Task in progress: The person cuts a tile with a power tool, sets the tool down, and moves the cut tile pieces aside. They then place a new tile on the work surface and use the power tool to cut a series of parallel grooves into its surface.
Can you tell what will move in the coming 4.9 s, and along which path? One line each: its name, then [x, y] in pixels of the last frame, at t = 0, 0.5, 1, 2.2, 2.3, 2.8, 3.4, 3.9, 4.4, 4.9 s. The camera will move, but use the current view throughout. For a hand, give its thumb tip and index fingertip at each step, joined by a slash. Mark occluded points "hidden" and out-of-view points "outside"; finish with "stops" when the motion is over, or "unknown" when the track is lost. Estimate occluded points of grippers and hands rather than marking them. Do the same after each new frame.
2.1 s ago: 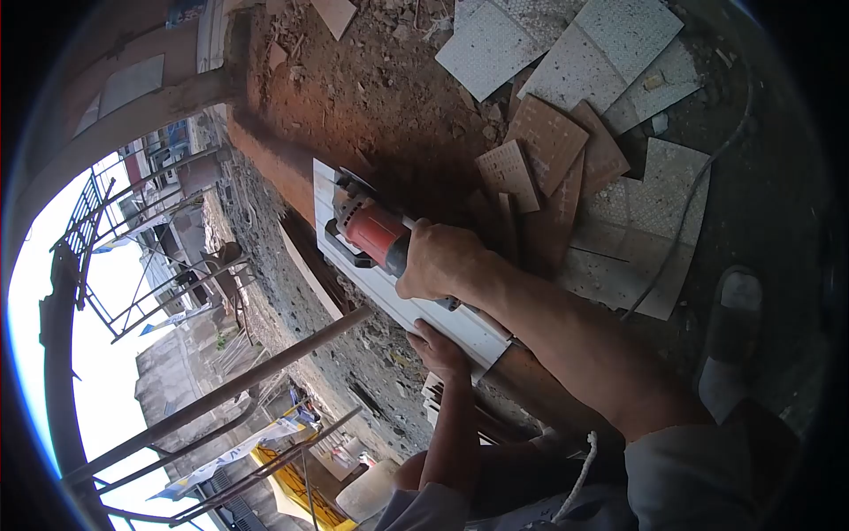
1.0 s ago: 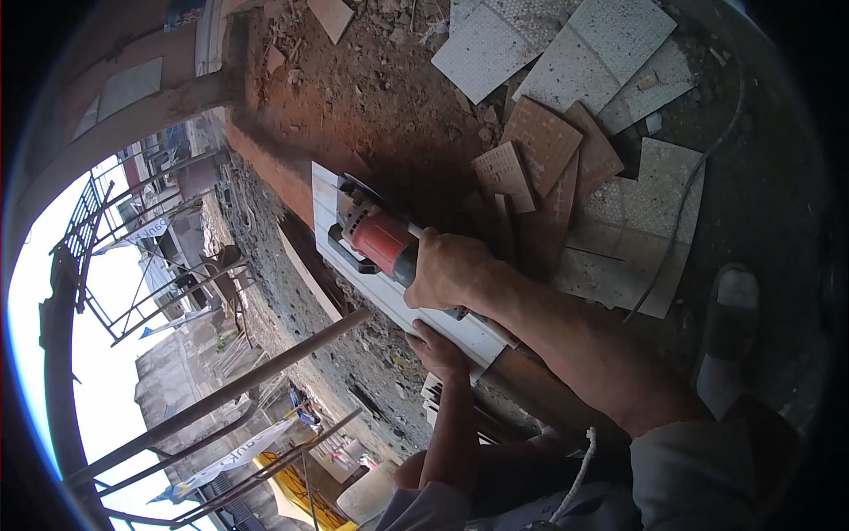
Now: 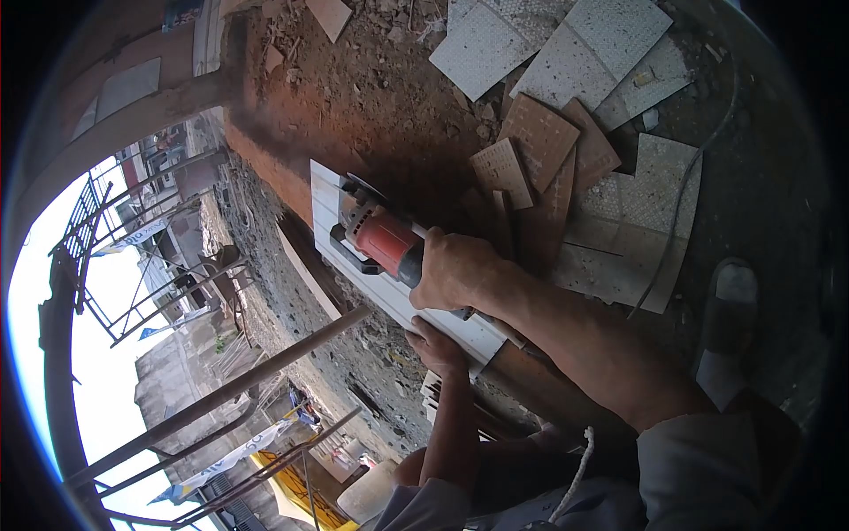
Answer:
red and black angle grinder: [387, 243] [392, 245] [395, 247] [386, 241] [388, 243] [395, 248] [403, 254] [407, 256] stops

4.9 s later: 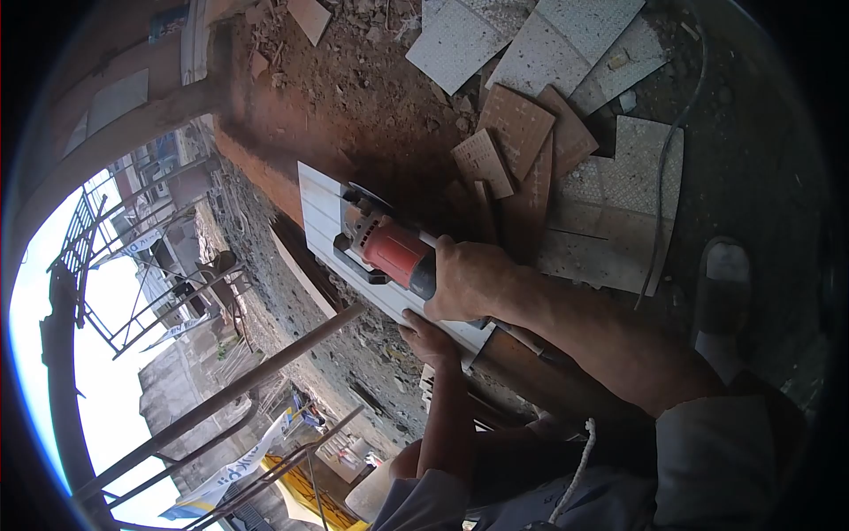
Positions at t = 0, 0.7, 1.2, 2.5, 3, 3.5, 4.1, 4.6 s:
red and black angle grinder: [392, 250] [393, 250] [381, 241] [348, 225] [380, 246] [394, 254] [406, 260] [411, 265]

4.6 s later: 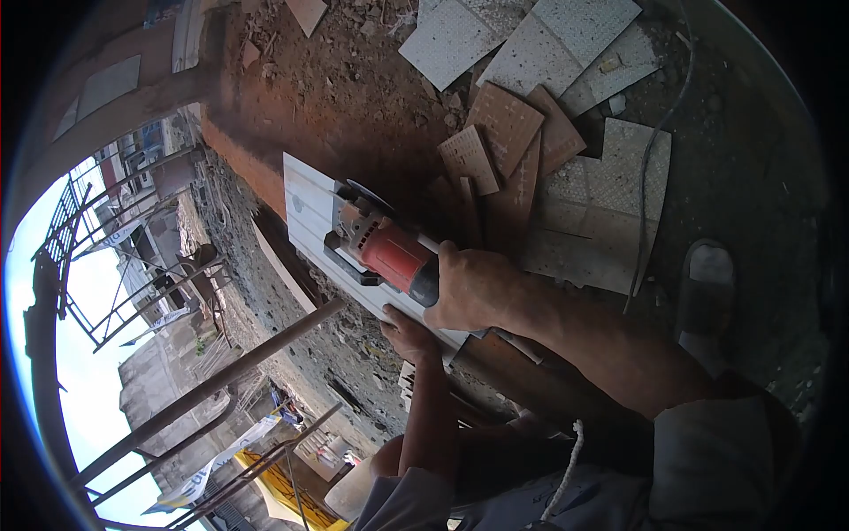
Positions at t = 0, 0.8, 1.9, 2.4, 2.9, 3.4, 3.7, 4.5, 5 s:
red and black angle grinder: [395, 258] [404, 262] [419, 272] [423, 275] [428, 277] [432, 282] [434, 284] [444, 290] [450, 294]
right hand: [439, 312]/[459, 265] [448, 316]/[467, 271] [461, 332]/[482, 282] [467, 332]/[487, 282] [473, 336]/[492, 288] [477, 340]/[496, 290] [479, 345]/[499, 290] [489, 352]/[512, 300] [493, 353]/[516, 304]

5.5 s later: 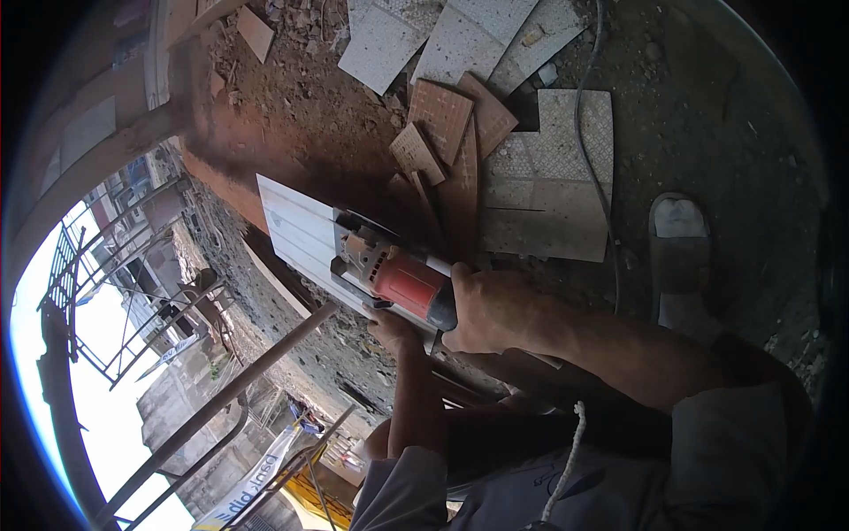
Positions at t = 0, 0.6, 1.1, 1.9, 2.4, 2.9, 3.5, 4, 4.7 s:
red and black angle grinder: [409, 283] [415, 288] [420, 289] [423, 292] [426, 294] [429, 296] [436, 300] [440, 302] [431, 295]
left hand: [364, 302]/[381, 313] [364, 304]/[381, 318] [367, 306]/[380, 315] [372, 307]/[383, 318] [382, 315]/[386, 325] [383, 311]/[396, 325] [382, 314]/[391, 325] [409, 309]/[379, 313] [380, 311]/[401, 326]
right hand: [484, 327]/[497, 289] [463, 338]/[480, 289] [470, 342]/[485, 294] [470, 344]/[488, 297] unknown

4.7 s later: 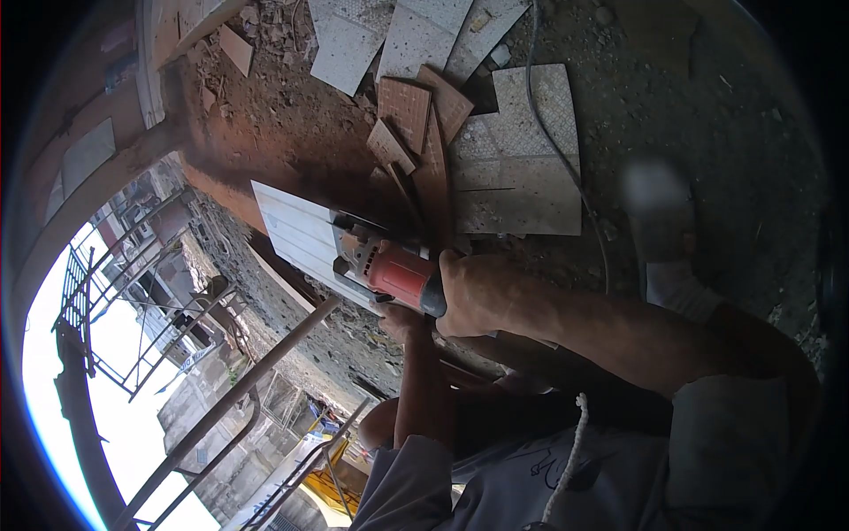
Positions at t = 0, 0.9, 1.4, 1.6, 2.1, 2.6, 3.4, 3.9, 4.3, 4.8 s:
red and black angle grinder: [402, 276] [396, 273] [384, 266] [379, 263] [362, 257] [350, 251] [342, 249] [378, 266] [388, 272] [398, 275]

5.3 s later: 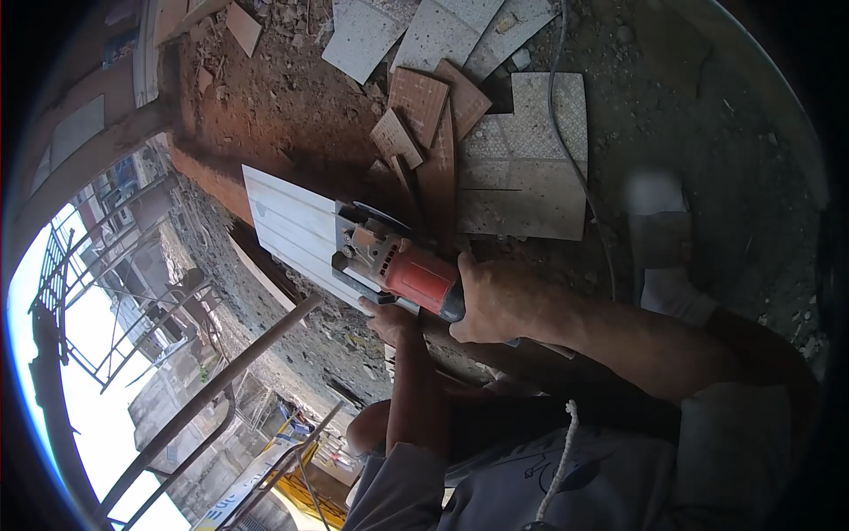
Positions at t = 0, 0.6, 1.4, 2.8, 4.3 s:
red and black angle grinder: [421, 277] [431, 283] [442, 291] [455, 299] [395, 264]
left hand: [367, 302]/[377, 314] [394, 305]/[360, 299] [390, 305]/[359, 298] [394, 300]/[357, 294] [360, 298]/[375, 314]
right hand: [467, 324]/[478, 275] [474, 333]/[486, 285] [485, 339]/[497, 294] [500, 348]/[507, 301] [441, 313]/[455, 262]

